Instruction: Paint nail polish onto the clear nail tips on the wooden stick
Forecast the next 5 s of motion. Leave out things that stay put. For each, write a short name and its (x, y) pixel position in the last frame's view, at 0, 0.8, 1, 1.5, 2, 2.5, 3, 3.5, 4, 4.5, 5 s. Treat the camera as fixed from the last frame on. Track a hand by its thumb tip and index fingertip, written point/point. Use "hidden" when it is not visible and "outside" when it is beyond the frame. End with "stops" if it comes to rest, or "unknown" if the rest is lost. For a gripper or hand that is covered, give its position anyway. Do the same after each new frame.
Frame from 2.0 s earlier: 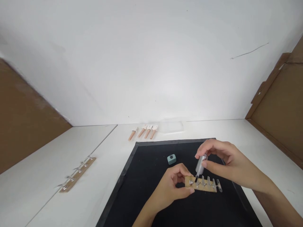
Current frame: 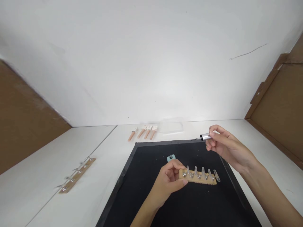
wooden stick with clear nail tips: (198, 177) (198, 177) (199, 177) (200, 177) (200, 180) (200, 179) (200, 181) (200, 178) (202, 184) (205, 186) (205, 191)
silver nail polish brush cap: (206, 136) (199, 157) (197, 160) (196, 159) (197, 157) (200, 161) (198, 156) (199, 164) (199, 156) (197, 167) (197, 160)
left hand: (187, 181)/(181, 172) (188, 181)/(182, 173) (190, 181)/(181, 173) (190, 182)/(183, 174) (190, 186)/(183, 176) (189, 186)/(183, 176) (191, 188)/(185, 177) (193, 184)/(183, 178) (189, 190)/(183, 178) (188, 186)/(183, 176) (185, 194)/(183, 177)
right hand: (208, 132)/(212, 136) (191, 158)/(199, 161) (190, 160)/(199, 163) (190, 159)/(198, 163) (191, 155)/(197, 159) (194, 159)/(201, 163) (193, 154)/(198, 158) (194, 165)/(202, 167) (194, 155)/(197, 158) (192, 165)/(195, 168) (194, 158)/(197, 160)

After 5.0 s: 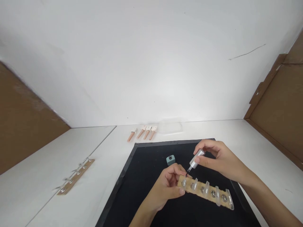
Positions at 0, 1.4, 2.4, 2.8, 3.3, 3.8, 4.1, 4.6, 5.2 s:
wooden stick with clear nail tips: (204, 190) (202, 192) (200, 194) (200, 191) (200, 194) (200, 190) (201, 191) (200, 193) (200, 195)
silver nail polish brush cap: (196, 160) (196, 159) (198, 161) (198, 164) (199, 159) (197, 167) (197, 166) (198, 163) (198, 161)
left hand: (185, 193)/(183, 177) (186, 195)/(184, 180) (188, 196)/(181, 181) (188, 193)/(181, 180) (188, 197)/(181, 182) (188, 192)/(181, 179) (188, 194)/(181, 180) (187, 196)/(182, 183) (187, 199)/(182, 185)
right hand: (193, 158)/(196, 160) (192, 155)/(199, 161) (191, 156)/(202, 164) (190, 159)/(203, 167) (192, 154)/(204, 162) (189, 164)/(202, 169) (189, 161)/(202, 168) (191, 157)/(202, 165) (191, 154)/(203, 162)

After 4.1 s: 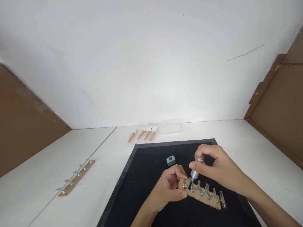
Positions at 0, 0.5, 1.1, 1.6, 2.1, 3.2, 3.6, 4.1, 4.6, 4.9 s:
silver nail polish brush cap: (196, 168) (197, 165) (198, 163) (199, 161) (197, 167) (195, 170) (195, 169) (195, 165) (194, 170) (196, 162)
left hand: (188, 196)/(181, 183) (187, 199)/(182, 185) (187, 202)/(182, 187) (186, 201)/(180, 187) (184, 193)/(179, 180) (184, 193)/(180, 180) (184, 193)/(180, 179) (183, 195)/(180, 181) (184, 195)/(180, 180) (183, 199)/(180, 182)
right hand: (188, 164)/(202, 170) (191, 159)/(202, 167) (191, 157)/(202, 165) (192, 155)/(204, 162) (189, 163)/(196, 168) (189, 166)/(197, 172) (189, 166)/(196, 171) (190, 160)/(196, 167) (188, 166)/(197, 172) (191, 156)/(196, 164)

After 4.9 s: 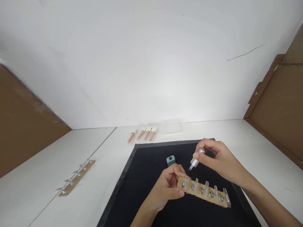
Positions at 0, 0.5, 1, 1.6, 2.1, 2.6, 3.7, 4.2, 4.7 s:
wooden stick with clear nail tips: (202, 191) (202, 187) (201, 189) (201, 192) (200, 192) (200, 194) (199, 199) (202, 195) (200, 195)
silver nail polish brush cap: (197, 158) (196, 165) (197, 163) (199, 161) (199, 159) (197, 162) (198, 156) (195, 163) (197, 160)
left hand: (184, 194)/(181, 179) (186, 190)/(182, 177) (185, 192)/(180, 178) (185, 195)/(179, 181) (185, 195)/(179, 181) (186, 196)/(181, 182) (184, 198)/(180, 185) (183, 192)/(179, 179) (181, 194)/(178, 180)
right hand: (192, 153)/(197, 160) (188, 163)/(197, 167) (191, 159)/(200, 165) (192, 156)/(201, 163) (192, 153)/(200, 161) (189, 156)/(201, 164) (193, 149)/(201, 158) (188, 157)/(195, 164) (191, 155)/(197, 162)

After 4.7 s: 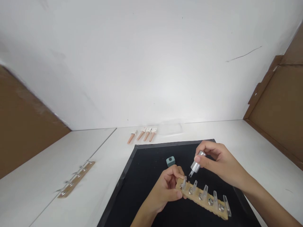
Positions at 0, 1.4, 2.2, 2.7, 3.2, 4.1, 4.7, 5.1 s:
wooden stick with clear nail tips: (201, 197) (201, 197) (201, 200) (195, 181) (189, 175) (189, 177) (186, 178) (186, 178)
silver nail polish brush cap: (198, 162) (196, 166) (196, 158) (202, 149) (202, 148) (204, 150) (203, 148) (208, 150)
left hand: (182, 196)/(179, 181) (183, 194)/(180, 180) (181, 198)/(180, 183) (177, 175)/(179, 172) (174, 165)/(175, 164) (177, 178)/(173, 169) (173, 182)/(168, 170) (172, 181)/(168, 171)
right hand: (191, 157)/(198, 163) (189, 161)/(197, 166) (191, 152)/(198, 159) (200, 146)/(201, 149) (201, 149)/(200, 147) (200, 148)/(203, 148) (204, 145)/(201, 146) (206, 141)/(207, 151)

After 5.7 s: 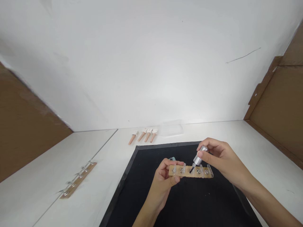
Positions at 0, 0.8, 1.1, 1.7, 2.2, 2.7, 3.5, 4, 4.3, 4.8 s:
silver nail polish brush cap: (200, 156) (196, 160) (197, 158) (201, 154) (198, 161) (199, 157) (200, 156) (200, 163) (198, 163) (200, 158)
left hand: (180, 176)/(174, 166) (186, 179)/(178, 167) (186, 181)/(180, 167) (184, 183)/(177, 169) (186, 181)/(179, 167) (186, 183)/(179, 169) (184, 184)/(177, 170) (186, 183)/(179, 169) (189, 184)/(181, 169) (187, 189)/(180, 173)
right hand: (195, 151)/(198, 158) (190, 157)/(198, 160) (192, 154)/(199, 159) (196, 149)/(200, 155) (191, 158)/(200, 161) (193, 153)/(200, 158) (194, 151)/(201, 157) (191, 159)/(205, 163) (190, 160)/(203, 163) (193, 154)/(205, 158)

